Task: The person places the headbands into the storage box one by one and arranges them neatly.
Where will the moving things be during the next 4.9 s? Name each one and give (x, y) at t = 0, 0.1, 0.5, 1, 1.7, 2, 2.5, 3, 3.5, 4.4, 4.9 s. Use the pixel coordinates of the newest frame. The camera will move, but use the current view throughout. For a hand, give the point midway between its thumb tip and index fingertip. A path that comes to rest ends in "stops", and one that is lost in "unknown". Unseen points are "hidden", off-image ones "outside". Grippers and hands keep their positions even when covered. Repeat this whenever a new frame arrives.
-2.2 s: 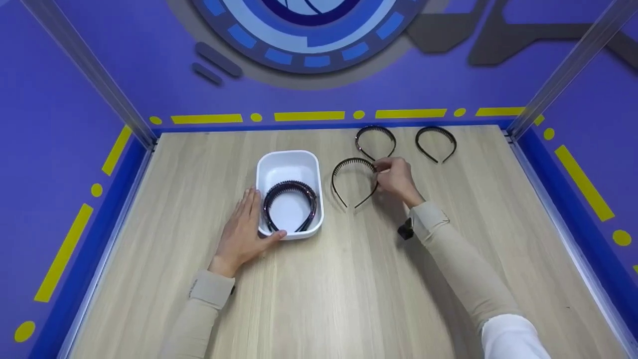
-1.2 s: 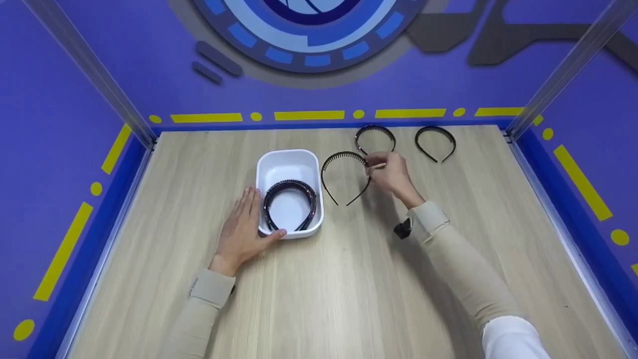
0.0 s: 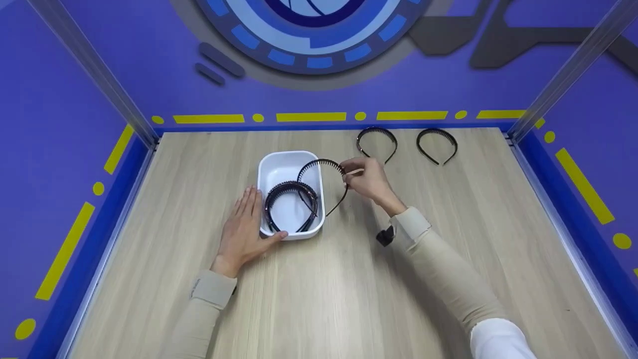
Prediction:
black toothed headband: (322, 186) (320, 188) (313, 191) (304, 193) (298, 195) (295, 197) (291, 200) (290, 203) stops
right hand: (346, 176) (345, 177) (338, 179) (328, 181) (322, 182) (319, 183) (315, 187) (311, 190) (309, 192) (309, 194) (314, 189)

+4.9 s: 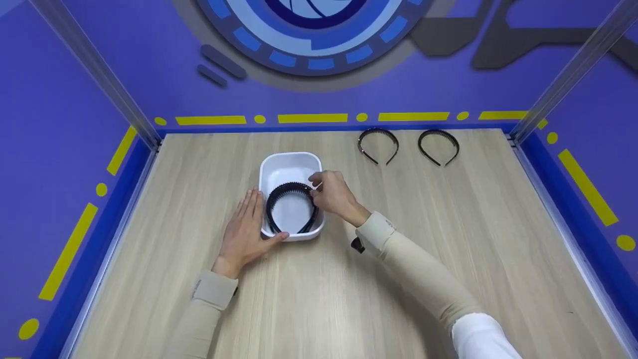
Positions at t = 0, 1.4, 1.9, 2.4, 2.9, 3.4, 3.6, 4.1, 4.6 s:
right hand: (315, 190) (369, 143) (384, 133) (406, 127) (431, 125) (450, 140) (454, 144) (454, 149) (458, 153)

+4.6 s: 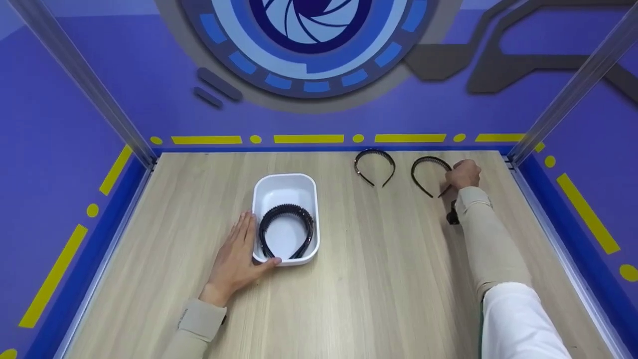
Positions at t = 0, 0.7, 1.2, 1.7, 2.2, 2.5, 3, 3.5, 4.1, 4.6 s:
black toothed headband: (432, 176) (432, 180) (430, 182) (431, 182) (426, 182) (423, 183) (416, 184) (410, 184) (399, 188) (394, 191)
right hand: (455, 175) (455, 180) (452, 183) (456, 184) (450, 183) (448, 184) (443, 185) (437, 185) (426, 188) (420, 191)

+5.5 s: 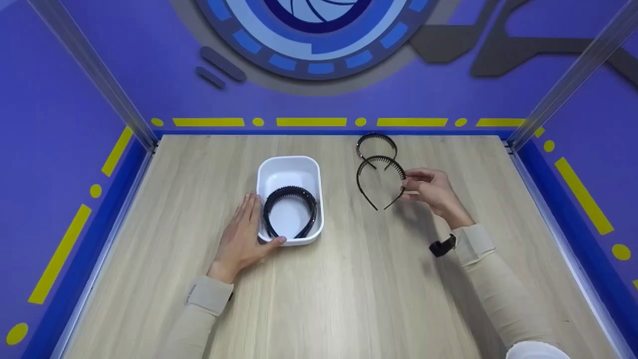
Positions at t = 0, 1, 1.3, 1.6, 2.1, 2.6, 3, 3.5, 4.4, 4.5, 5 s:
black toothed headband: (381, 182) (363, 186) (357, 188) (351, 191) (335, 199) (322, 205) (317, 203) (311, 204) (300, 204) (299, 204) (293, 206)
right hand: (406, 183) (389, 187) (382, 189) (377, 191) (361, 197) (347, 202) (343, 201) (339, 200) (327, 200) (324, 201) (318, 201)

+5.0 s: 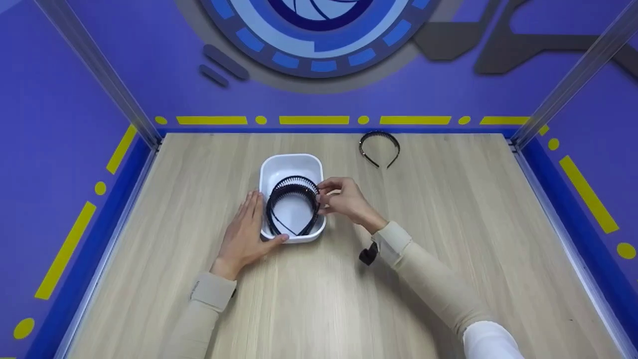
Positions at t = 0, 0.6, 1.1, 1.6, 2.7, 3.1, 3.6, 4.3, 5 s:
right hand: (320, 199) (314, 201) (316, 201) (321, 197) (343, 178) (354, 162) (369, 136) (382, 122) (393, 128)

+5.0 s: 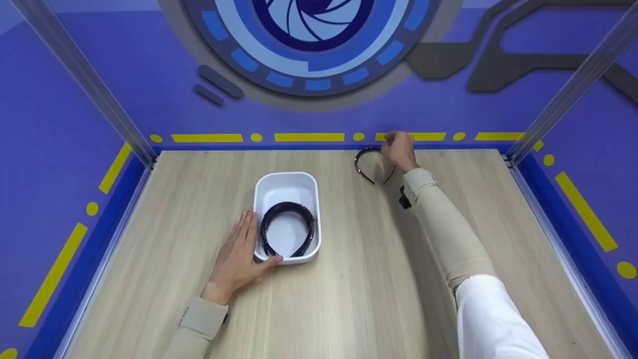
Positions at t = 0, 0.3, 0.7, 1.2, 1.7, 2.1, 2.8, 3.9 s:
black beaded toothed headband: (375, 166) (375, 166) (374, 164) (375, 167) (377, 170) (375, 171) (374, 170) (369, 182)
right hand: (388, 145) (393, 153) (395, 162) (396, 164) (397, 165) (396, 169) (397, 171) (393, 180)

